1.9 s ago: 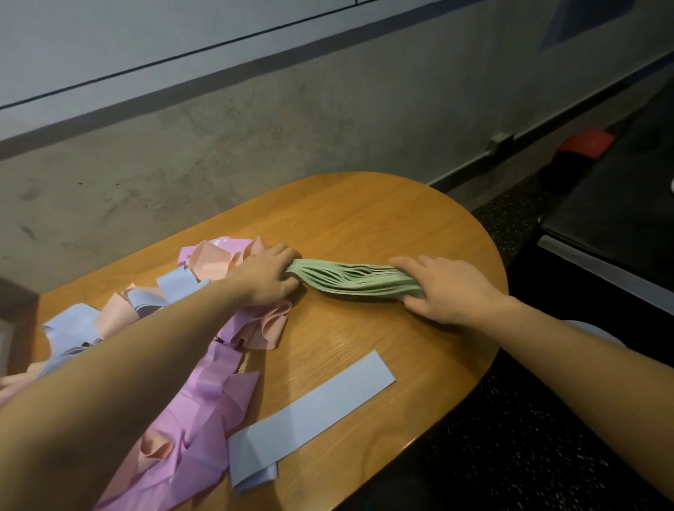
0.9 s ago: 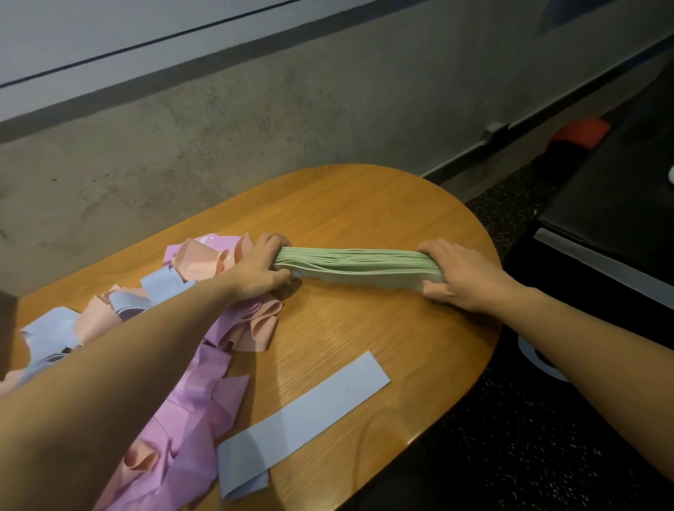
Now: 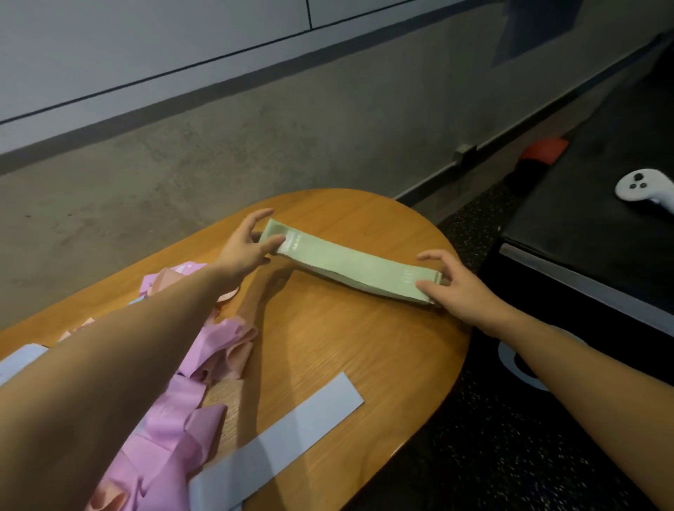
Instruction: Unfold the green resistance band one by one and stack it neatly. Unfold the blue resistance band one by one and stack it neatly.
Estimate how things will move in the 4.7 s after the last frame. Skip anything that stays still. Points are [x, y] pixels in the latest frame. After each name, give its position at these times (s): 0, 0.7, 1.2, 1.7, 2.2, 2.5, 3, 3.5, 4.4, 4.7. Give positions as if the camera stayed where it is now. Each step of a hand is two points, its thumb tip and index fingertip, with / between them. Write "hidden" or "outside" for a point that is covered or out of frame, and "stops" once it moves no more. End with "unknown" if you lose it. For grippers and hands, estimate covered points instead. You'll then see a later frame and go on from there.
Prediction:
stack of green resistance bands: [351, 268] [384, 225] stops
blue resistance band: [279, 443] [279, 443] [279, 443] [279, 443] [279, 443] [279, 443] [299, 409] [283, 383] [249, 378] [267, 375]
left hand: [283, 239]/[277, 214] [336, 191]/[332, 183] [320, 177]/[308, 175] [254, 257]/[259, 248] [153, 432]/[163, 406] [188, 412]/[195, 397] [243, 487]/[223, 462] [229, 428]/[224, 424] [181, 371]/[183, 354] [204, 392]/[189, 357]
right hand: [414, 283]/[410, 261] [428, 243]/[424, 232] [429, 213]/[430, 200] [335, 271]/[324, 272] [217, 393]/[200, 395] [202, 374]/[185, 370] [243, 438]/[247, 422] [268, 406]/[275, 420] [195, 425]/[193, 369] [224, 370]/[220, 375]

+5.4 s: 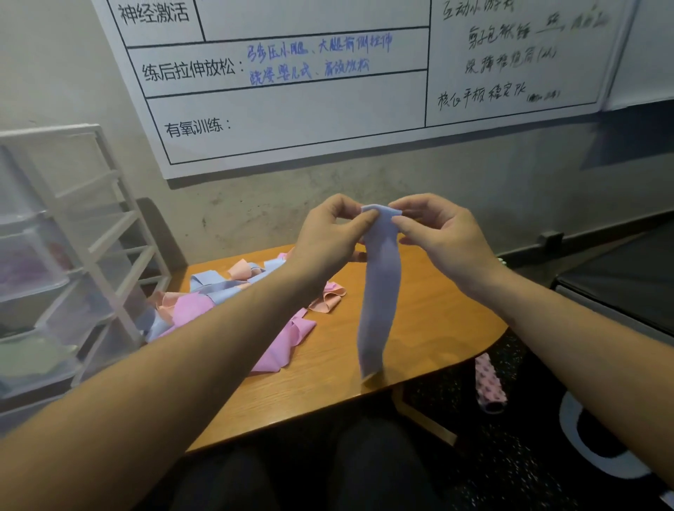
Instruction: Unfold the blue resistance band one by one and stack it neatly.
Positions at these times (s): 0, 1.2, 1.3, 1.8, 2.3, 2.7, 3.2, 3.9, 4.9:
blue resistance band: [380, 290] [386, 293] [385, 288] [382, 292] [386, 302] [387, 305] [376, 295] stops
blue resistance band: [267, 282] [267, 282] [267, 282] [267, 282] [267, 282] [267, 282] [267, 282] [267, 282] [260, 316]
left hand: [373, 212]/[365, 222] [367, 221]/[379, 235] [360, 215]/[373, 228] [356, 246]/[362, 239] [362, 265]/[368, 257] [370, 265]/[378, 260] [334, 278]/[341, 278] [257, 299]/[256, 287] [260, 328]/[252, 294]
right hand: [395, 217]/[390, 211] [380, 248]/[375, 257] [375, 265]/[375, 275] [392, 313]/[386, 303] [394, 320]/[387, 315] [389, 319]/[381, 314] [365, 299]/[357, 298] [285, 293]/[275, 286] [265, 323]/[258, 318]

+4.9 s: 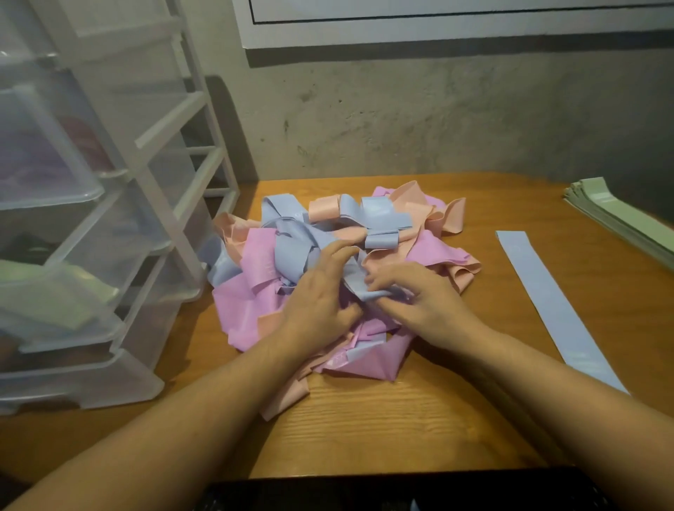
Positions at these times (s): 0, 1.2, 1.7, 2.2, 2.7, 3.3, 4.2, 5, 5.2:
blue resistance band: [363, 284] [425, 316] [427, 279] [416, 270] [393, 259] [472, 277] [587, 295] [557, 315] [550, 312]
left hand: [363, 302]/[357, 251] [446, 290]/[434, 269] [429, 235]/[418, 254] [398, 176]/[383, 206] [378, 146]/[385, 157] [416, 154]/[423, 157] [525, 215]/[522, 213] [534, 233]/[517, 220] [532, 236]/[518, 218]
right hand: [375, 301]/[366, 291] [438, 257]/[419, 283] [450, 258]/[448, 259] [440, 233]/[439, 232] [428, 176]/[423, 190] [480, 225]/[454, 239] [642, 318]/[621, 306] [593, 353]/[597, 342] [591, 357]/[595, 355]

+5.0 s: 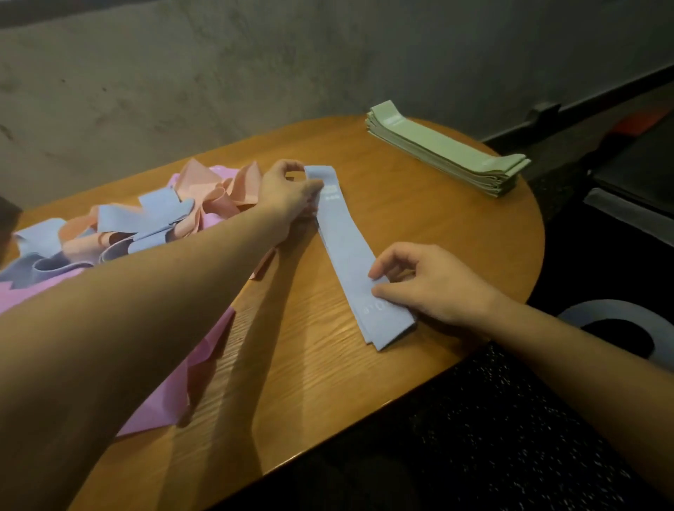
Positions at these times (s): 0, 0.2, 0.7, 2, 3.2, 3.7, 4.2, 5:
blue resistance band: [356, 258] [352, 257] [350, 259] [320, 247] stops
blue resistance band: [148, 241] [148, 241] [148, 241] [148, 241] [145, 242] [150, 265] [217, 298] [280, 323]
left hand: [321, 180]/[305, 170] [322, 183]/[309, 167] [312, 182]/[310, 169] [297, 204]/[306, 196] [141, 306]/[135, 277] [145, 305]/[110, 256] [156, 321]/[147, 270] [229, 318]/[217, 307]
right hand: [375, 290]/[373, 279] [375, 294]/[379, 290] [390, 327]/[385, 323] [358, 287]/[349, 287] [125, 242]/[166, 242] [158, 269]/[172, 266] [234, 282]/[219, 283] [274, 313]/[247, 271]

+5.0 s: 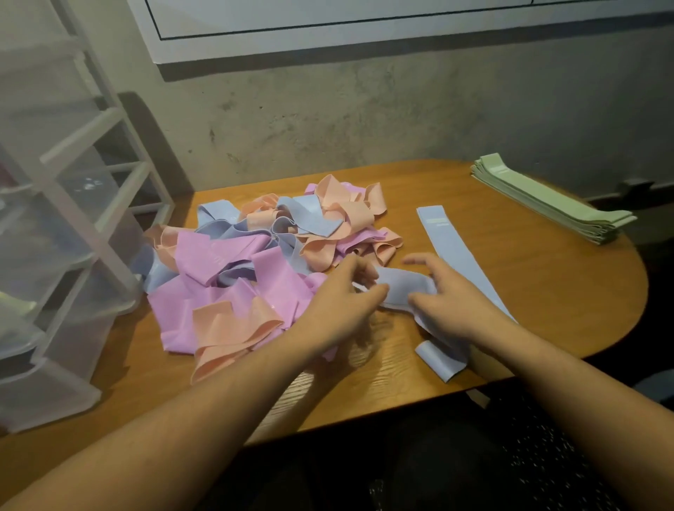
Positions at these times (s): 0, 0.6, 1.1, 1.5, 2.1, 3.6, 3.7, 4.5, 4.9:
blue resistance band: [415, 300] [411, 276] [399, 264] [402, 265] [447, 260] [486, 260] [484, 261] [476, 247] [461, 263]
left hand: [385, 284]/[377, 275] [388, 239]/[392, 243] [385, 222]/[387, 203] [405, 220]/[410, 190] [444, 169]/[437, 186] [429, 195]/[432, 185] [428, 198]/[424, 183] [432, 183]/[431, 185] [437, 194]/[432, 190]
right hand: [411, 292]/[397, 256] [412, 296]/[389, 249] [420, 247]/[428, 217] [418, 196]/[431, 182] [450, 178]/[464, 174] [519, 274]/[512, 252] [515, 275]/[513, 268] [524, 279]/[501, 265] [486, 303]/[475, 287]

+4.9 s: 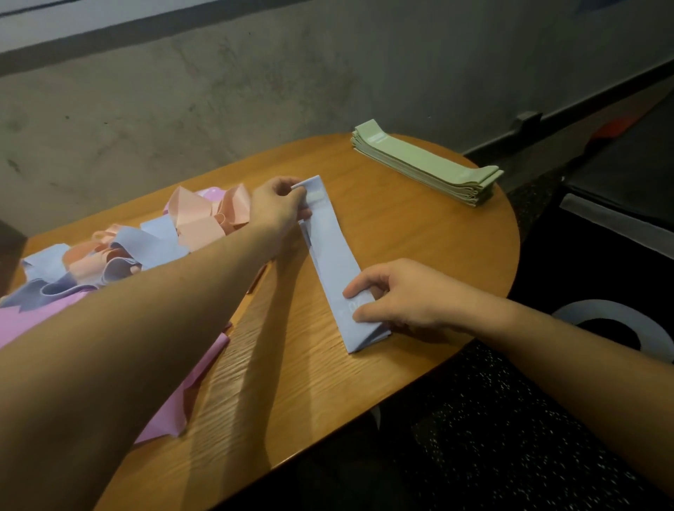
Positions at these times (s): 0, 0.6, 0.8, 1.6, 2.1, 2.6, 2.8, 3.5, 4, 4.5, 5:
blue resistance band: [336, 263] [340, 272] [337, 271] [337, 271] [320, 247] stops
blue resistance band: hidden hidden hidden hidden hidden [95, 304] [95, 304] [94, 295] [65, 315] [48, 286] [87, 275]
left hand: [299, 186]/[297, 181] [302, 199]/[305, 190] [298, 200]/[300, 189] [302, 199]/[305, 187] [236, 263]/[245, 257] [105, 350]/[117, 336] [80, 357]/[88, 342] [104, 368]/[87, 312] [95, 370]/[94, 320] [97, 318]/[84, 293] [53, 295]/[37, 298]
right hand: [352, 314]/[342, 296] [369, 349]/[363, 333] [360, 334]/[361, 328] [362, 322]/[354, 309] [297, 294]/[284, 297] [190, 323]/[166, 323] [147, 315]/[129, 319] [119, 314]/[130, 308] [31, 264]/[46, 276] outside/[2, 240] [135, 209]/[135, 218]

